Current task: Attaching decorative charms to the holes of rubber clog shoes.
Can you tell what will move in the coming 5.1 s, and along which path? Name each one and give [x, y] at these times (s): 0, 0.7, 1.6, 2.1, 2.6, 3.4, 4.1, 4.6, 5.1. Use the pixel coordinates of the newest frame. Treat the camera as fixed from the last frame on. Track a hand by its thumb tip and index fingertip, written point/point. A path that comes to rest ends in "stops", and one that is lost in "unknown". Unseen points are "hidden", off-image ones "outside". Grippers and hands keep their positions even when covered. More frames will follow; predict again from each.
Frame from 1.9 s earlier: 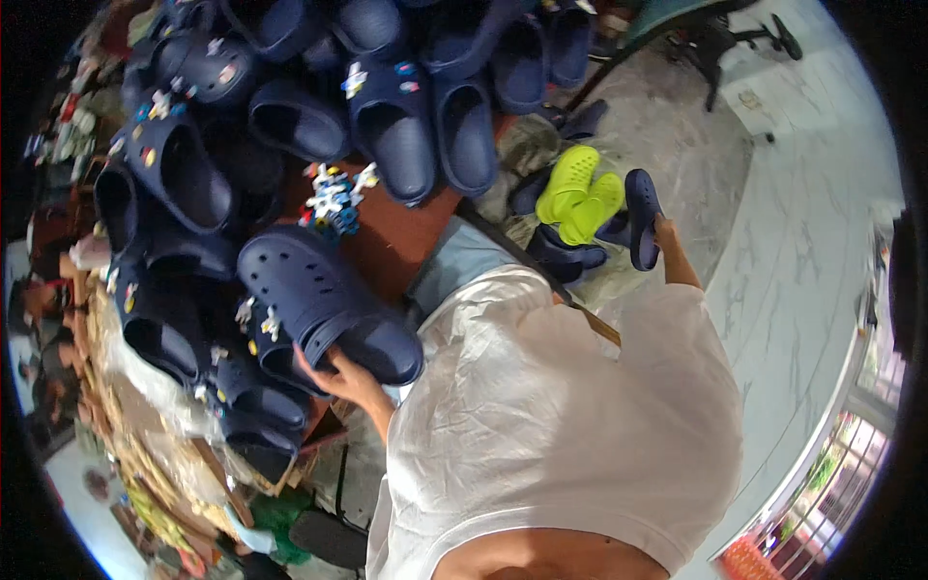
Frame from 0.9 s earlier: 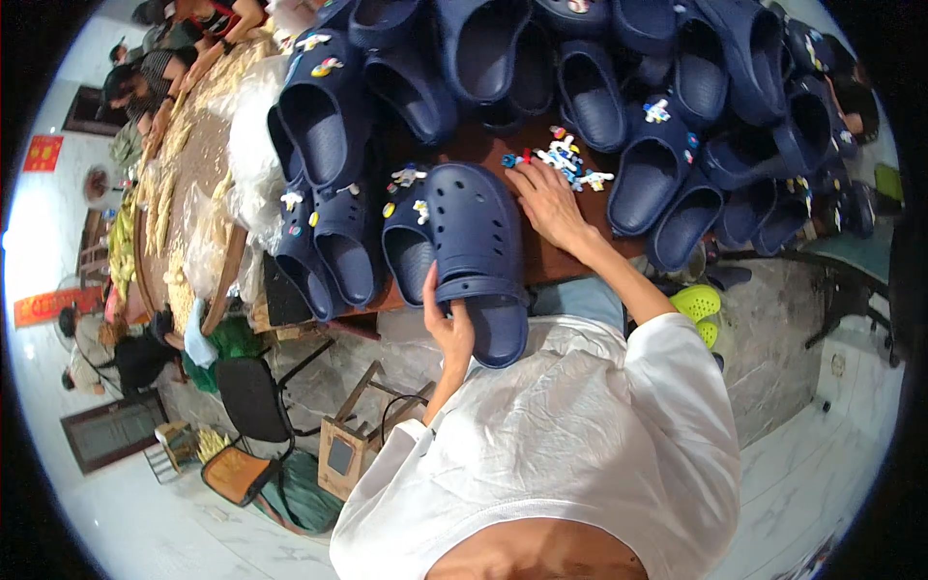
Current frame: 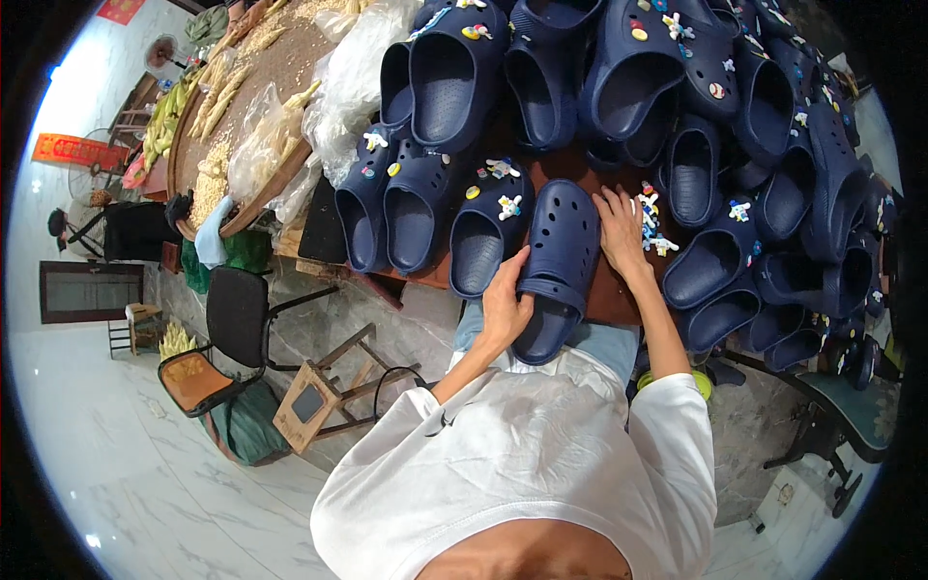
strapless navy clog: [486, 229] [483, 222] [487, 239] [490, 232] [486, 234] [507, 228] [508, 231] [507, 227] [510, 265]
left hand: [526, 287]/[525, 248] [510, 233]/[498, 220] [513, 214]/[516, 213] [509, 208]/[510, 206] [513, 210]/[510, 211] [504, 190]/[484, 180] [491, 184]/[482, 184] [484, 183]/[481, 181] [508, 181]/[503, 172]
right hand: [607, 218]/[598, 194] [530, 225]/[521, 196] [523, 218]/[529, 199] [520, 218]/[529, 196] [521, 207]/[540, 199] [602, 190]/[612, 186] [524, 201]/[527, 195] [515, 197]/[515, 187] [514, 205]/[512, 181]

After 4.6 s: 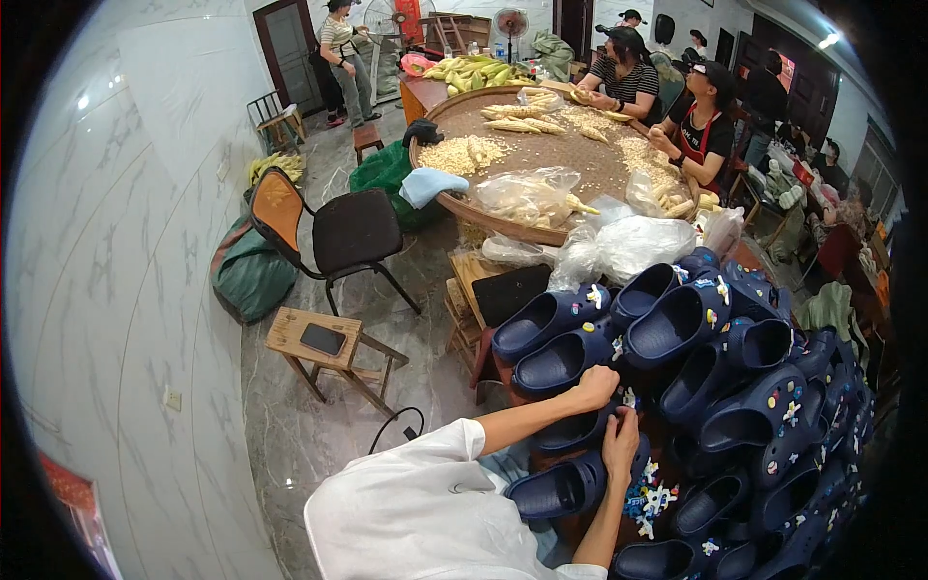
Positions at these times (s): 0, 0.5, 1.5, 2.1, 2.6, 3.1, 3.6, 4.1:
strapless navy clog: [583, 426] [569, 448] [595, 427] [575, 434] [569, 433] [569, 434] [570, 434] [577, 431]
white and blue charm: [629, 397] [629, 397] [629, 397] [627, 397] [622, 392] [621, 396] [624, 398] [652, 464]
left hand: [604, 390]/[603, 386] [626, 407]/[628, 399] [597, 420]/[605, 403] [611, 398]/[620, 383] stops
right hand: [614, 418]/[620, 412] [612, 422]/[627, 409] [652, 483]/[664, 475] [624, 415]/[634, 397] [619, 404]/[628, 394] [616, 400]/[629, 391] [618, 402]/[629, 396] [647, 468]/[657, 465]

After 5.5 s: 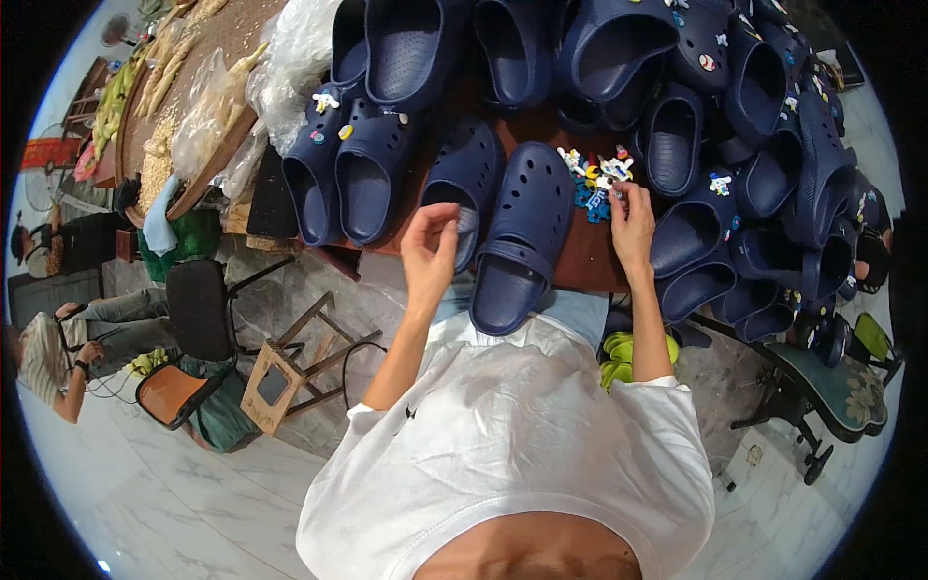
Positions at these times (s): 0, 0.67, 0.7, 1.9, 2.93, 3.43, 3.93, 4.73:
navy clog with heel strap: [522, 238] [521, 237] [522, 238] [513, 224] [515, 221] [505, 222] [520, 216] [515, 218]
white long-eared puppy charm: hidden hidden hidden hidden [615, 173] [535, 160] stops
left hand: [455, 223]/[457, 209] [490, 246]/[470, 202] [489, 246]/[472, 201] [486, 258]/[489, 240] [519, 236]/[525, 220] [537, 187]/[534, 171] [564, 181]/[564, 161] [550, 174]/[547, 168]
right hand: [613, 194]/[614, 187] [554, 276]/[568, 240] [545, 281]/[561, 243] [640, 207]/[640, 196] [612, 194]/[616, 181] [541, 164]/[536, 158] [544, 156]/[540, 143] [542, 155]/[543, 151]

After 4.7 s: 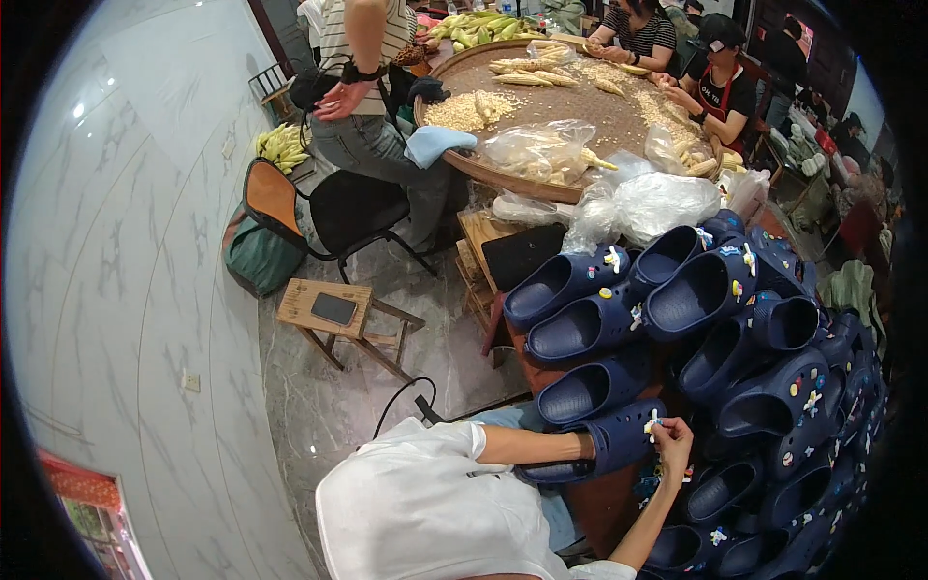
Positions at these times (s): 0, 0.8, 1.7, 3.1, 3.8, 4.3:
blue flower charm: hidden hidden hidden [638, 486] [619, 474] [620, 454]
left hand: [650, 440]/[652, 435] [636, 452]/[649, 456] [625, 449]/[637, 458] [589, 435]/[598, 435] [598, 439]/[605, 435] [600, 438]/[607, 438]
right hand: [654, 425]/[657, 424] [654, 434]/[662, 430] [647, 451]/[657, 444] [626, 488]/[643, 487] [624, 478]/[625, 472] [623, 459]/[629, 455]

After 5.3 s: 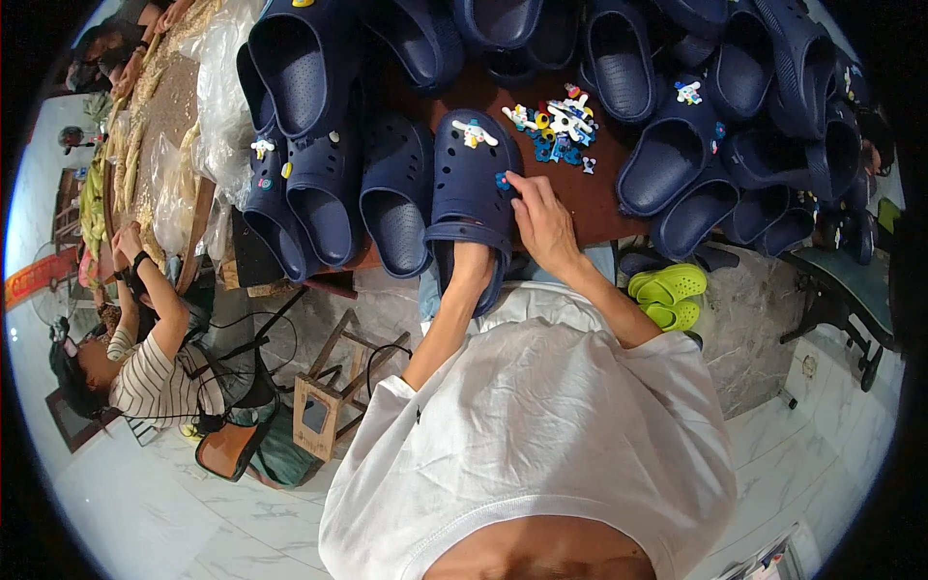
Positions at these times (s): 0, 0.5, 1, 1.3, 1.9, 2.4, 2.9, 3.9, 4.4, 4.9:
small pale blue figure charm: [589, 164] [589, 164] [589, 164] [589, 164] [579, 169] [549, 187] [502, 193] stops
left hand: [485, 205]/[484, 185] [492, 255]/[490, 226] [501, 233]/[491, 210] [503, 228]/[494, 205] [500, 226]/[482, 204] [501, 227]/[484, 203] [504, 230]/[489, 205] [501, 226]/[492, 203] [503, 226]/[503, 212] [497, 228]/[494, 210]
right hand: [521, 201]/[514, 182] [584, 193]/[590, 165] [570, 182]/[569, 159] [516, 194]/[511, 172] [581, 182]/[586, 158] [551, 191]/[549, 183] [512, 195]/[509, 190] [524, 219]/[508, 192] [525, 232]/[511, 203] [572, 163]/[574, 147]

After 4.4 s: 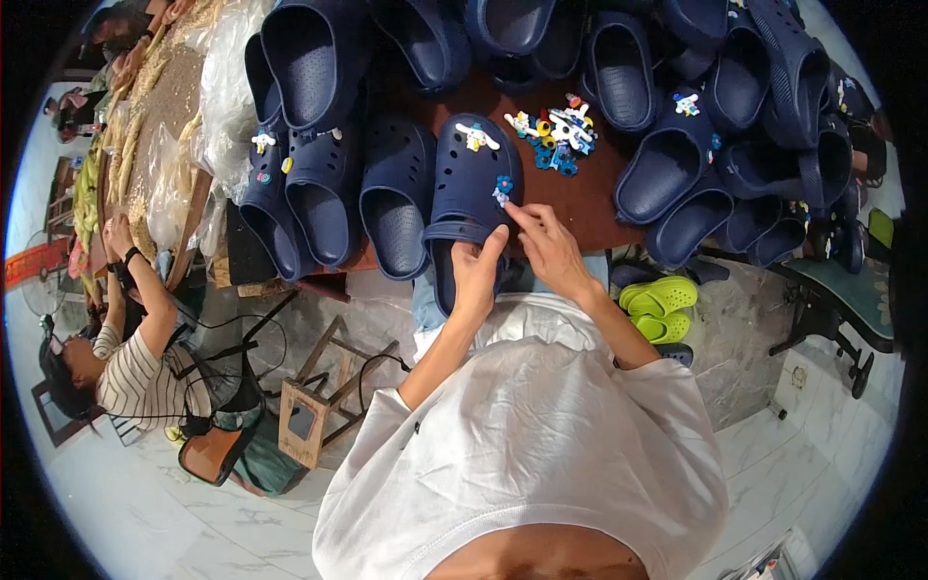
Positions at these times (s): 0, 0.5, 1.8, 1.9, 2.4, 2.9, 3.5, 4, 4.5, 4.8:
navy clog with heel strap: [471, 207] [472, 205] [471, 207] [471, 206] [470, 207] [471, 207] [471, 206] [474, 203] [492, 216] [493, 222]
white long-eared puppy charm: [477, 136] [477, 136] [477, 136] [478, 136] [477, 137] [478, 137] [478, 137] [478, 137] [490, 148] [489, 154]
blue flower charm: [505, 183] [505, 183] [505, 183] [505, 182] [504, 184] [506, 184] [505, 184] [505, 185] [521, 194] [522, 199]
small pale blue figure charm: [500, 196] [502, 197] [500, 195] [500, 195] [500, 195] [500, 196] [502, 197] [502, 199] [519, 208] [520, 213]
tiny grey-white charm: hidden hidden [503, 207] [503, 205] [501, 209] [501, 209] [501, 211] [501, 211] [520, 222] [521, 229]
left hand: [502, 231]/[501, 217] [496, 232]/[492, 215] [494, 231]/[493, 219] [494, 232]/[494, 221] [496, 233]/[497, 224] [497, 235]/[496, 224] [497, 236]/[498, 224] [468, 228]/[476, 217] [464, 228]/[484, 219] [469, 238]/[485, 225]
right hand: [522, 238]/[509, 208] [570, 171]/[573, 155] [509, 217]/[508, 207] [510, 217]/[507, 205] [509, 221]/[505, 210] [510, 222]/[505, 212] [514, 240]/[504, 216] [500, 259]/[507, 221] [525, 266]/[525, 241] [538, 256]/[539, 238]

